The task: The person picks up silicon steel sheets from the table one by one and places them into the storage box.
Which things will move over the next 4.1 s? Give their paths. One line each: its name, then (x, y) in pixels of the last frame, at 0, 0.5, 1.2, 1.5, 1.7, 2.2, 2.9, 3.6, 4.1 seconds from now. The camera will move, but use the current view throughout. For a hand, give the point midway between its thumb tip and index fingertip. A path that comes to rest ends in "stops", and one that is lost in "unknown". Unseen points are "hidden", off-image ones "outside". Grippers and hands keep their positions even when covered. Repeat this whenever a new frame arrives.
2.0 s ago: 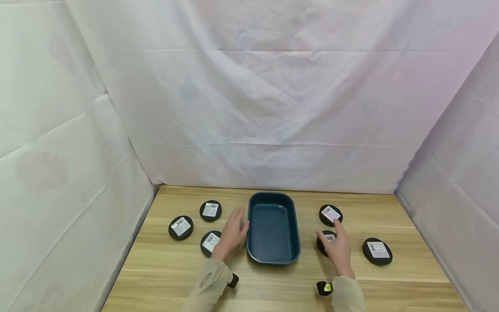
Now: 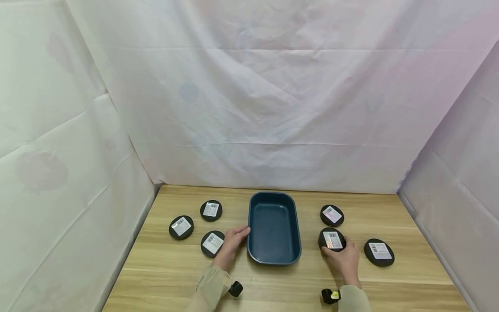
black round steel sheet with white label: (332, 240) (327, 228) (298, 222) (287, 221) (284, 222) (279, 229) (274, 239) (273, 244) (273, 245)
right hand: (337, 245) (332, 234) (301, 226) (290, 225) (287, 225) (282, 232) (276, 241) (276, 246) (276, 252)

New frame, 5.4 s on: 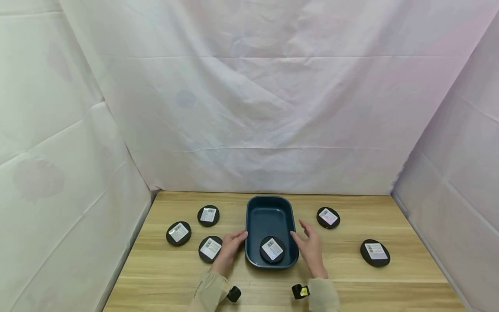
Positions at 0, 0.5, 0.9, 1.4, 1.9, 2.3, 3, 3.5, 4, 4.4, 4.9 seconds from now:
right hand: (297, 229) (321, 232) (341, 239) (363, 249) (377, 255) (381, 257) (381, 258) (379, 262) (380, 261) (379, 261) (380, 254)

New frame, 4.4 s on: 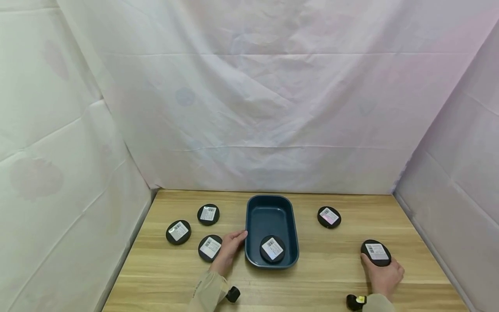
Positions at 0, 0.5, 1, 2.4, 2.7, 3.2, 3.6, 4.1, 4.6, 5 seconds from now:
black round steel sheet with white label: (376, 252) (376, 248) (380, 238) (384, 219) (374, 218) (350, 214) (327, 212) (303, 205) (288, 203) (282, 203)
right hand: (381, 261) (382, 254) (385, 246) (387, 226) (378, 225) (354, 219) (330, 218) (307, 211) (292, 208) (286, 208)

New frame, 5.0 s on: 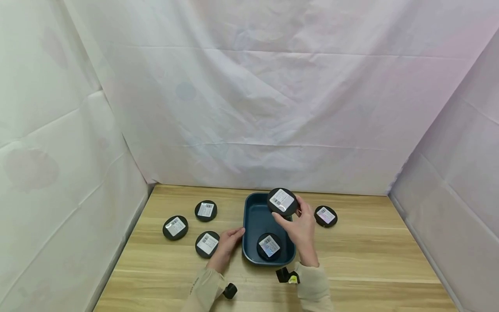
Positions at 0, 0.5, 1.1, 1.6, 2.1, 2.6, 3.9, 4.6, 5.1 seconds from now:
black round steel sheet with white label: (281, 201) (272, 202) (273, 210) (273, 223) (272, 231) (270, 237) (269, 242) stops
right hand: (285, 207) (276, 207) (277, 214) (277, 227) (275, 234) (273, 241) (272, 248) (277, 234) (301, 225)

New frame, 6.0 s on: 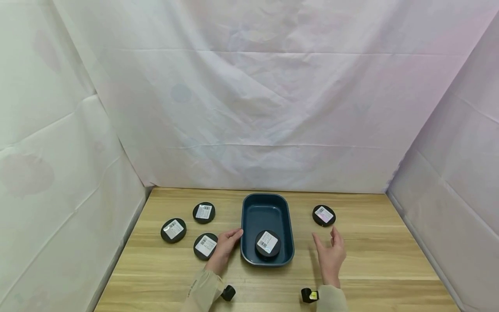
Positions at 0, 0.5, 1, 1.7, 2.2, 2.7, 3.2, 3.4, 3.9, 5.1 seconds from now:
black round steel sheet with white label: (324, 215) (324, 215) (324, 215) (324, 215) (324, 215) (324, 215) (324, 215) (324, 215) (324, 214) (333, 207)
right hand: (325, 233) (330, 236) (331, 227) (332, 221) (331, 220) (328, 221) (328, 222) (327, 221) (327, 220) (335, 212)

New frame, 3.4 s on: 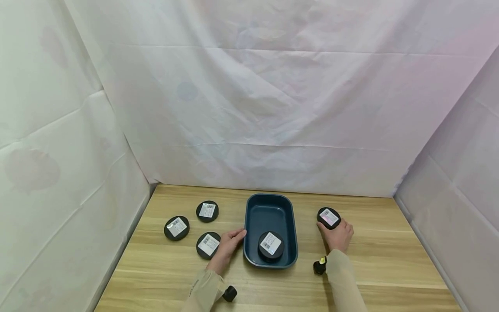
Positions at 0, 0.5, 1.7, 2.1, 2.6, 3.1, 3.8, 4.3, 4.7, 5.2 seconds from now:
black round steel sheet with white label: (329, 218) (329, 217) (338, 210) (343, 205) (345, 201) (335, 200) (299, 202) (285, 202) (283, 204) (281, 212)
right hand: (332, 224) (332, 223) (341, 215) (345, 210) (346, 205) (337, 205) (301, 206) (288, 205) (286, 207) (283, 215)

